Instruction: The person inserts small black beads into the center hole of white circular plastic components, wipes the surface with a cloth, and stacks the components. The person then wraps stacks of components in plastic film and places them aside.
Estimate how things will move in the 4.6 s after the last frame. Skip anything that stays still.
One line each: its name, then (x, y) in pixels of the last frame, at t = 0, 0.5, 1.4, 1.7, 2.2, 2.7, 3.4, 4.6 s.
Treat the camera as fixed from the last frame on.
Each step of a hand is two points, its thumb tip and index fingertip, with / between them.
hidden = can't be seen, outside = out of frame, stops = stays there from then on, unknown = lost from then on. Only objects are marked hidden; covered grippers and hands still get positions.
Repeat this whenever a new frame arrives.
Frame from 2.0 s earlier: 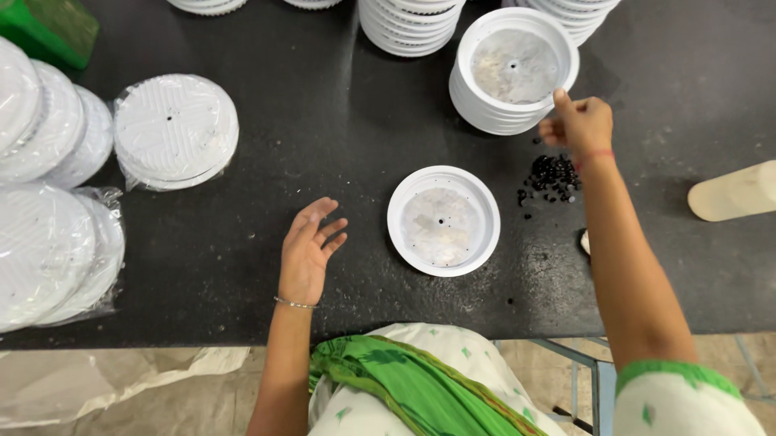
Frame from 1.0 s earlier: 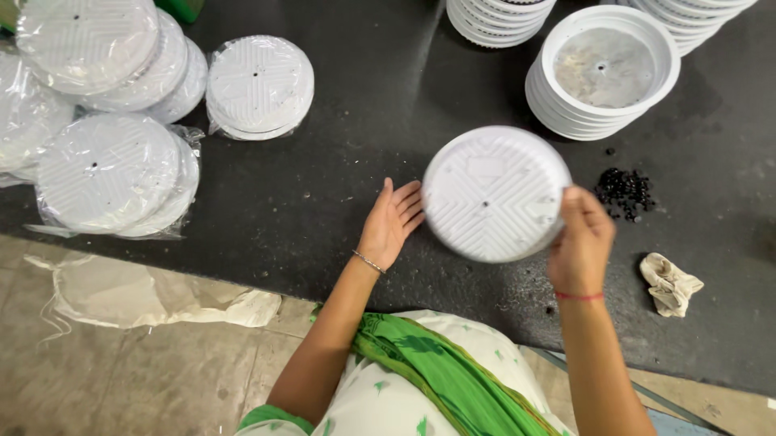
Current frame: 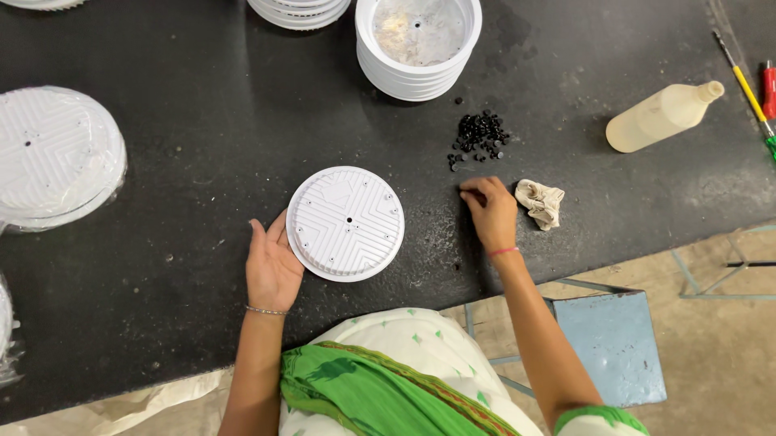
white round plastic component: (346, 224) (347, 223) (352, 220) (353, 220) (358, 218) (365, 189) (349, 181) (425, 9)
left hand: (250, 221)/(296, 206) (251, 223)/(297, 206) (262, 220)/(305, 202) (263, 220)/(304, 203) (267, 220)/(307, 202) (295, 185)/(325, 175) (289, 180)/(320, 170) (422, 60)/(431, 51)
right hand: (464, 193)/(466, 184) (460, 193)/(465, 184) (361, 222)/(358, 211) (364, 207)/(358, 185) (368, 221)/(341, 155) (380, 180)/(352, 139) (366, 170)/(348, 156) (467, 223)/(461, 213)

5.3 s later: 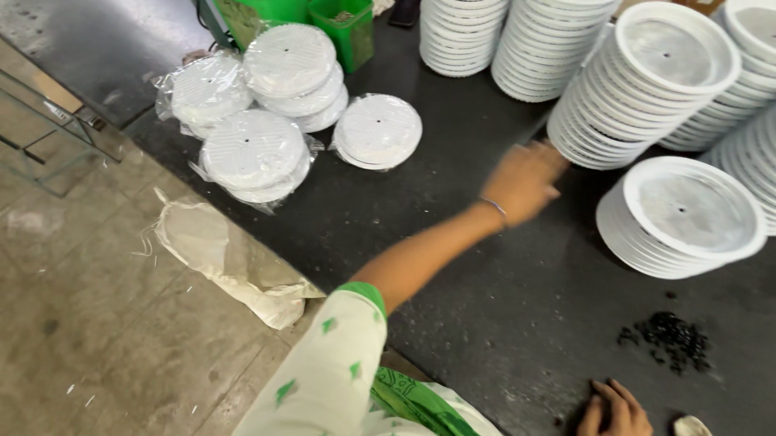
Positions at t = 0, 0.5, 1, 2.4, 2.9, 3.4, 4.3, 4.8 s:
white round plastic component: (378, 126) (379, 128) (434, 230) (388, 230) (383, 227) (412, 238) (418, 272) (432, 289)
white round plastic component: hidden hidden hidden (353, 225) (361, 205) (381, 226) hidden hidden
clear plastic bag: (375, 132) (372, 130) (430, 231) (376, 227) (382, 223) (403, 231) (418, 274) (442, 292)
left hand: (555, 191)/(564, 152) (391, 104)/(355, 78) (432, 229)/(411, 188) (358, 225)/(364, 193) (364, 222)/(370, 196) (383, 198)/(381, 196) (466, 347)/(469, 351) (480, 383)/(483, 384)
right hand: (601, 390)/(600, 387) (597, 377)/(599, 375) (485, 249)/(476, 249) (426, 218)/(422, 218) (422, 240)/(414, 241) (466, 250)/(461, 251) (463, 355)/(455, 345) (496, 306)/(522, 278)

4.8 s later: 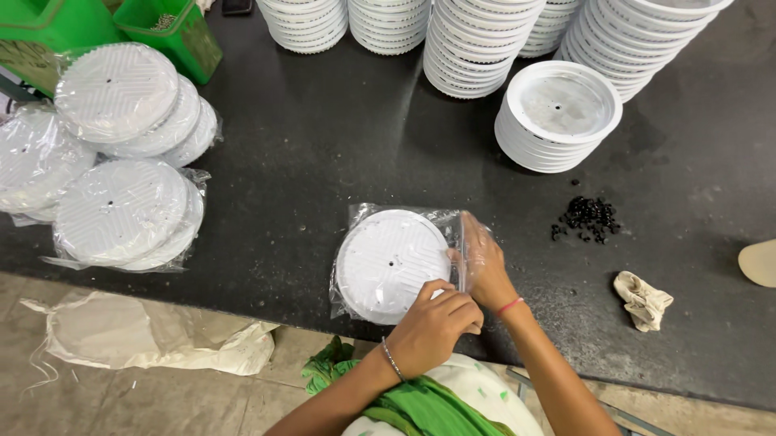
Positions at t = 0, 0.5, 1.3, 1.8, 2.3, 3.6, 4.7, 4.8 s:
white round plastic component: (393, 264) (395, 264) (470, 235) (480, 231) (461, 244) (457, 235) (463, 237) (464, 238)
clear plastic bag: (403, 263) (418, 266) (383, 254) (383, 256) (383, 253) (394, 261) stops
left hand: (472, 327)/(474, 326) (348, 211)/(339, 206) (324, 204)/(327, 208) (371, 229)/(370, 218) (376, 225)/(373, 229) (394, 239)/(395, 225) stops
right hand: (454, 251)/(465, 216) (451, 245)/(450, 234) (523, 250)/(517, 255) (515, 271)/(509, 274) (503, 277)/(500, 285) (474, 239)/(475, 229) (472, 237)/(470, 175) (470, 239)/(464, 177)

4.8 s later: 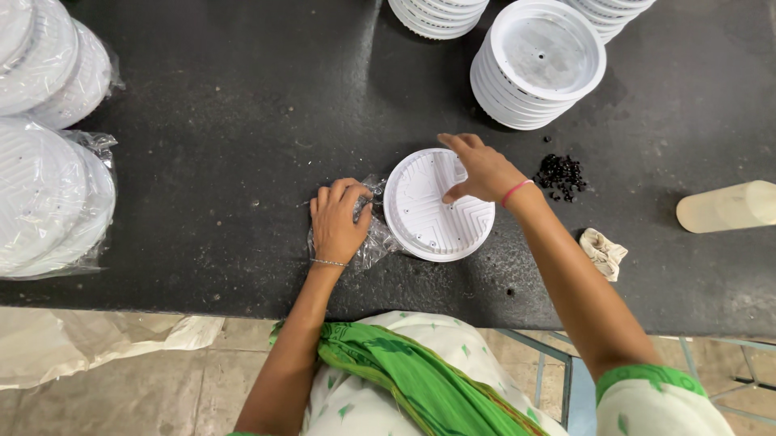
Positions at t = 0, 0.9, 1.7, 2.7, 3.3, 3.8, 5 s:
white round plastic component: (440, 202) (446, 203) (556, 250) (517, 273) (517, 273) (528, 274) (568, 41)
clear plastic bag: (372, 233) (371, 237) (366, 240) (349, 236) (356, 231) (358, 228) (372, 231)
left hand: (368, 207)/(368, 196) (361, 218)/(395, 203) (355, 211)/(370, 203) (343, 206)/(353, 199) (352, 204)/(360, 192) (354, 203)/(361, 193) (375, 203)/(370, 190)
right hand: (448, 205)/(441, 136) (507, 190)/(506, 181) (579, 305)/(582, 291) (517, 370)/(514, 362) (576, 344)/(570, 332) (585, 298)/(574, 295) (602, 64)/(597, 74)

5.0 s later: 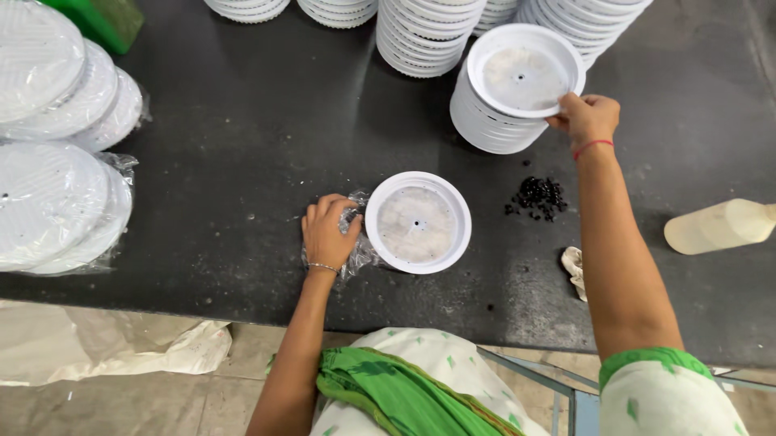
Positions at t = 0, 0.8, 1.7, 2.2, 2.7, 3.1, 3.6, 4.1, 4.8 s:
crumpled beige cloth: (574, 270) (574, 270) (575, 275) (488, 193) (372, 189) (370, 197) (493, 237) (589, 252) (599, 259)
left hand: (359, 219)/(354, 206) (357, 214)/(355, 201) (347, 229)/(343, 213) (377, 247)/(354, 235) (384, 245)/(367, 244) (383, 243)/(368, 240) (384, 243)/(370, 240) (370, 235)/(362, 232) (356, 248)/(385, 235)
right hand: (564, 92)/(562, 101) (559, 94)/(559, 100) (586, 279)/(591, 265) (492, 198)/(493, 186) (388, 199)/(377, 188) (383, 210)/(371, 199) (483, 229)/(491, 226) (574, 262)/(589, 243) (538, 225)/(543, 221)

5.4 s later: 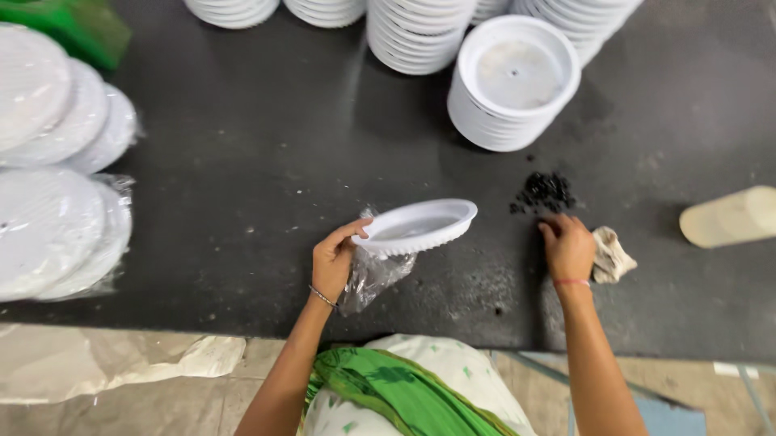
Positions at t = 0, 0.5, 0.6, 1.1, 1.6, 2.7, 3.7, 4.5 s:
white round plastic component: (413, 226) (405, 216) (402, 214) (403, 215) (399, 216) (402, 216) (421, 226) (523, 57)
clear plastic bag: (376, 272) (376, 272) (376, 272) (376, 272) (376, 272) (376, 272) (376, 272) (385, 292)
small black bead: hidden hidden hidden (402, 209) (401, 209) (409, 212) (416, 240) hidden
left hand: (355, 243)/(364, 231) (355, 219)/(357, 219) (353, 217)/(353, 216) (357, 218)/(359, 220) (367, 222)/(362, 220) (372, 229)/(361, 218) (380, 245)/(363, 222) (367, 310)/(369, 277)
right hand: (543, 225)/(549, 220) (495, 206)/(501, 197) (454, 215)/(458, 205) (406, 213)/(405, 203) (405, 212)/(405, 203) (410, 212)/(413, 150) (444, 200)/(437, 199) (520, 106)/(511, 95)

